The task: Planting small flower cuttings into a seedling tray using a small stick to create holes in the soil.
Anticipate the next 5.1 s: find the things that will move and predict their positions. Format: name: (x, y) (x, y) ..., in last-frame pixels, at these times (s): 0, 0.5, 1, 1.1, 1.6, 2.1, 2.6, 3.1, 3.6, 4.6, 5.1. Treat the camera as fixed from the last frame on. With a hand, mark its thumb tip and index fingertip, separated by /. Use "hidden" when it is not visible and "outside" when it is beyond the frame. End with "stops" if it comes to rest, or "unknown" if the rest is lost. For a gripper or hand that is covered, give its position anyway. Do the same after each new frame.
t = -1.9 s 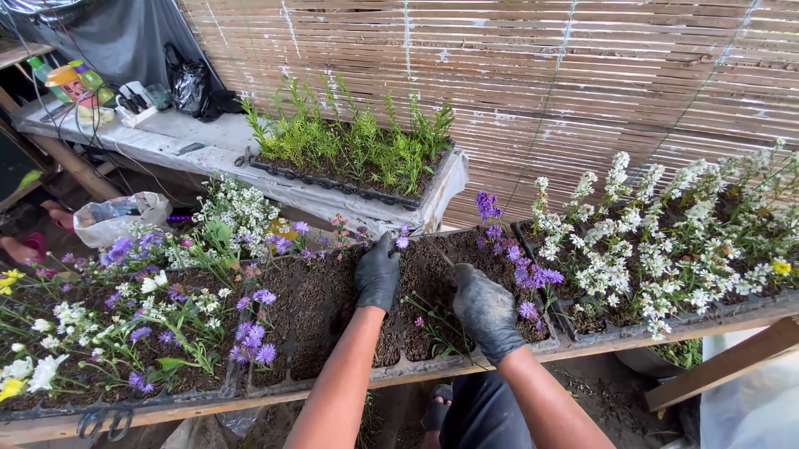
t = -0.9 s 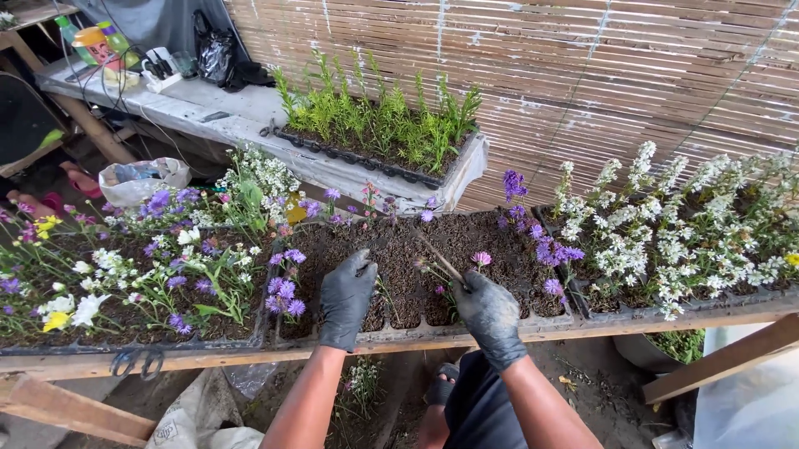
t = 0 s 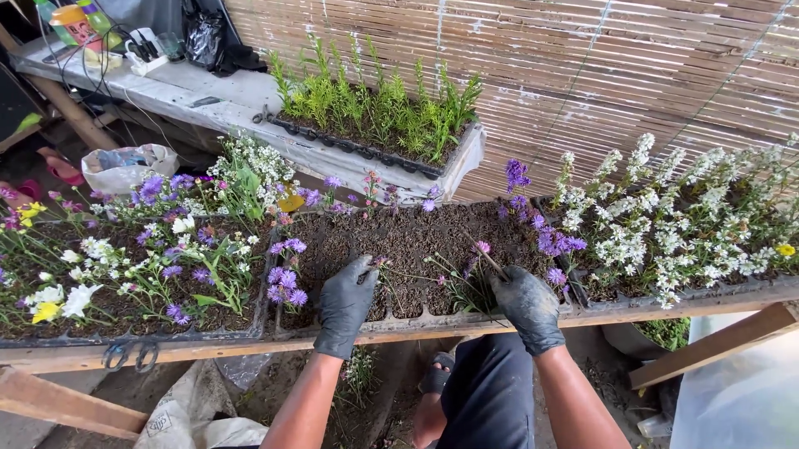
thin wooden stick: (486, 256) (487, 252) (475, 258) (475, 257) (473, 247) (469, 224) (486, 234) stops
bright pink flower cutting: (479, 252) (481, 242) (406, 235) stops
small mauve flower cutting: hidden hidden hidden hidden (450, 251) (448, 248) (458, 207) (448, 204) (447, 197) stops
left hand: (377, 269)/(371, 254) (373, 276)/(366, 261) (377, 272)/(371, 258) (388, 272)/(382, 257) (424, 267)/(418, 253) (468, 272)/(463, 262) (457, 212)/(455, 205) (436, 212)/(439, 204) (447, 208)/(445, 207) (448, 209)/(444, 206) (451, 215)/(447, 211)
right hand: (492, 278)/(496, 280) (489, 276)/(493, 278) (480, 279)/(487, 277) (479, 277)/(484, 275) (478, 274)/(480, 275) (463, 255)/(463, 257) (503, 259)/(499, 260) (507, 261)/(504, 266) stops

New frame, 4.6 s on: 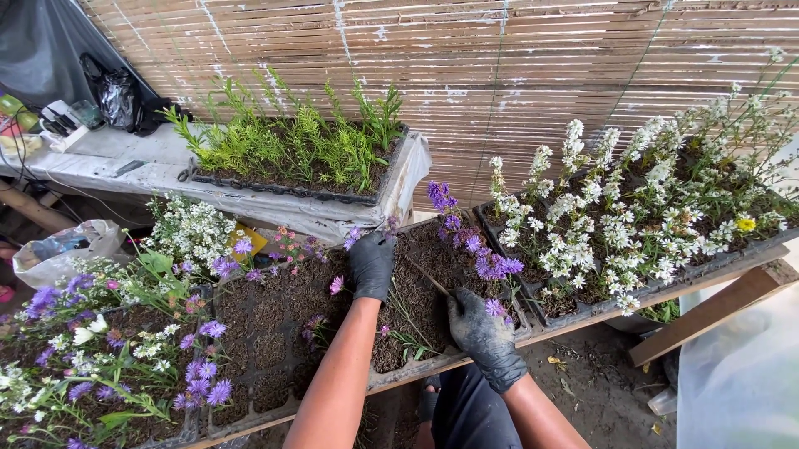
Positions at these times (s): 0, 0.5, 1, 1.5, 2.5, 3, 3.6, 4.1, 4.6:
thin wooden stick: (428, 277) (427, 275) (427, 275) (428, 276) (420, 262) (418, 266) (416, 254) (407, 258) (421, 260)
left hand: (392, 238)/(389, 235) (399, 242)/(395, 238) (387, 243)/(384, 243) (392, 242)/(391, 241) (387, 252)/(383, 232) stops
right hand: (452, 303)/(451, 301) (452, 302)/(450, 300) (451, 301)/(451, 302) (453, 301)/(451, 299) (441, 287)/(435, 273) (443, 297)/(433, 278) (437, 287)/(429, 264) (428, 292)/(418, 269) (442, 299)/(434, 273)

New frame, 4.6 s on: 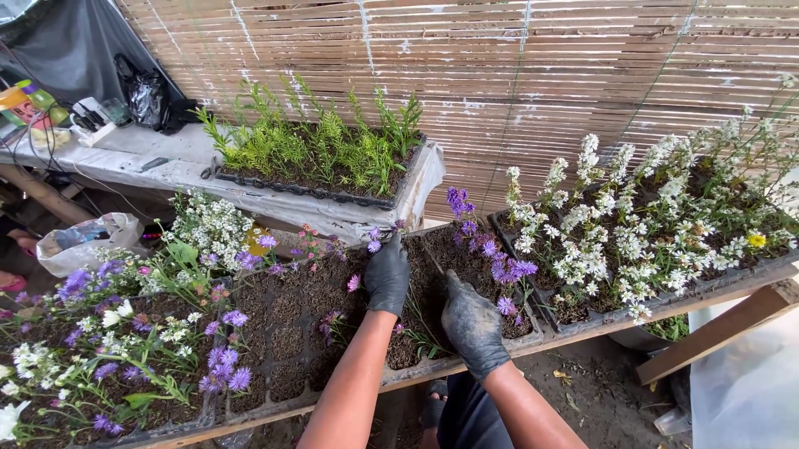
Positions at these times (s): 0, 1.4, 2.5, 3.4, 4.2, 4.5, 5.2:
thin wooden stick: (434, 261) (353, 316) (344, 340) (367, 300) (461, 301) (469, 306) (470, 303)
dark purple flower sprig: (331, 324) (331, 324) (331, 324) (350, 295) (436, 227) (436, 219) (434, 217)
wilted long-stemmed flower cutting: hidden hidden (307, 317) (324, 312) stops
left hand: (405, 251)/(399, 236) (329, 367)/(323, 350) (325, 336)/(315, 335) (355, 323)/(343, 317) (444, 233)/(437, 232) stops
right hand: (454, 299)/(446, 275) (379, 329)/(384, 326) (348, 360)/(361, 354) (363, 326)/(370, 324) (479, 332)/(479, 325) (490, 337)/(489, 329) (489, 332)/(485, 329)

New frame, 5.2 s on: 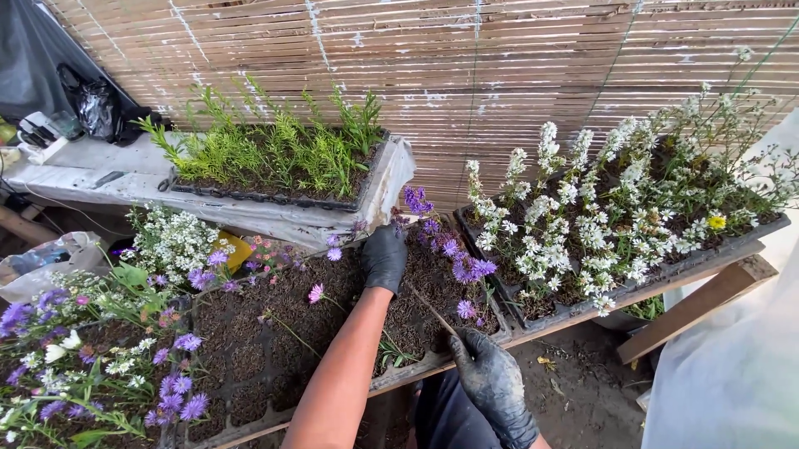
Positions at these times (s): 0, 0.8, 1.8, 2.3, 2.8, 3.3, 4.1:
thin wooden stick: (432, 309) (433, 311) (418, 287) (413, 268) (419, 258) (414, 270) (291, 343)
dark purple flower sprig: (398, 218) (403, 222) (400, 228) (403, 231) (404, 228) (405, 234) (405, 234)
left hand: (405, 231)/(399, 233) (401, 239)/(404, 233) (387, 249)/(385, 234) (397, 249)/(392, 222) (400, 248)/(390, 222) (399, 274)/(392, 253) (278, 401)/(275, 388)
right hand: (451, 339)/(450, 335) (456, 343)/(454, 331) (434, 316)/(430, 292) (431, 311)/(425, 278) (432, 295)/(430, 269) (431, 319)/(432, 282) (305, 359)/(321, 356)

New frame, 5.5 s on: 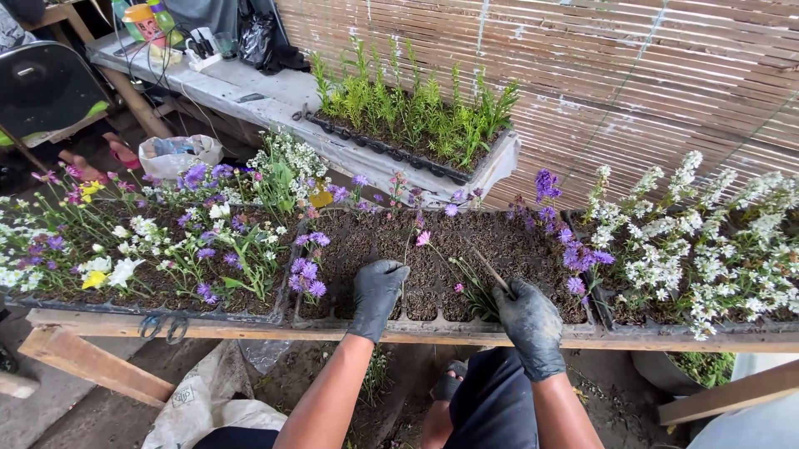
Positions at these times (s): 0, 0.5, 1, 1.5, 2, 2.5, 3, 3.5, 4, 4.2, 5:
thin wooden stick: (492, 271) (442, 257) (481, 244) (457, 255) (410, 239) (407, 256) (387, 238) (377, 239) (369, 239) (380, 243) (384, 245)
bright pink flower cutting: (428, 244) (428, 244) (450, 224) (430, 232) (343, 222) (346, 221) (339, 219) (340, 215) (344, 221) stops
left hand: (408, 269)/(404, 265) (407, 261)/(405, 262) (422, 268)/(419, 267) (451, 259)/(447, 254) (363, 241)/(359, 237) (356, 239)/(352, 235) (353, 236)/(349, 232) (354, 235)/(354, 230) (358, 241)/(356, 237) stops
right hand: (496, 290)/(503, 291) (453, 277)/(457, 278) (477, 266)/(482, 268) (446, 271)/(453, 271) (428, 248)/(428, 251) (427, 267)/(427, 267) (403, 245)/(402, 253) (359, 232)/(366, 233) (382, 251)/(388, 242) (398, 258)/(395, 243) (410, 260)/(401, 253)

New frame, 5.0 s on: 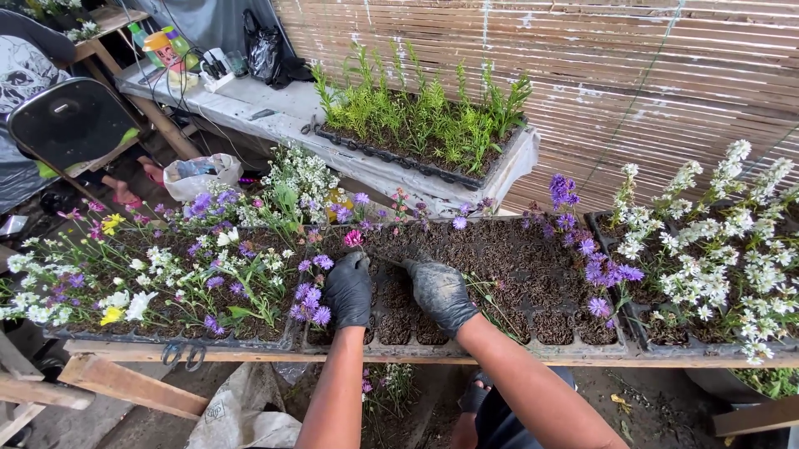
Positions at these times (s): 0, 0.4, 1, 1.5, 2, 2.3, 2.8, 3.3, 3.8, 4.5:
thin wooden stick: (388, 261) (394, 266) (390, 268) (394, 257) (393, 276) (405, 268) (416, 271) (402, 275) (383, 269) (375, 260)
right hand: (416, 275)/(407, 268) (424, 282)/(412, 274) (416, 286)/(404, 276) (426, 283)/(414, 268) (424, 300)/(409, 285) (431, 301)/(425, 276) (426, 310)/(422, 279) (415, 312)/(410, 289) (397, 307)/(391, 286) (397, 289)/(388, 273)

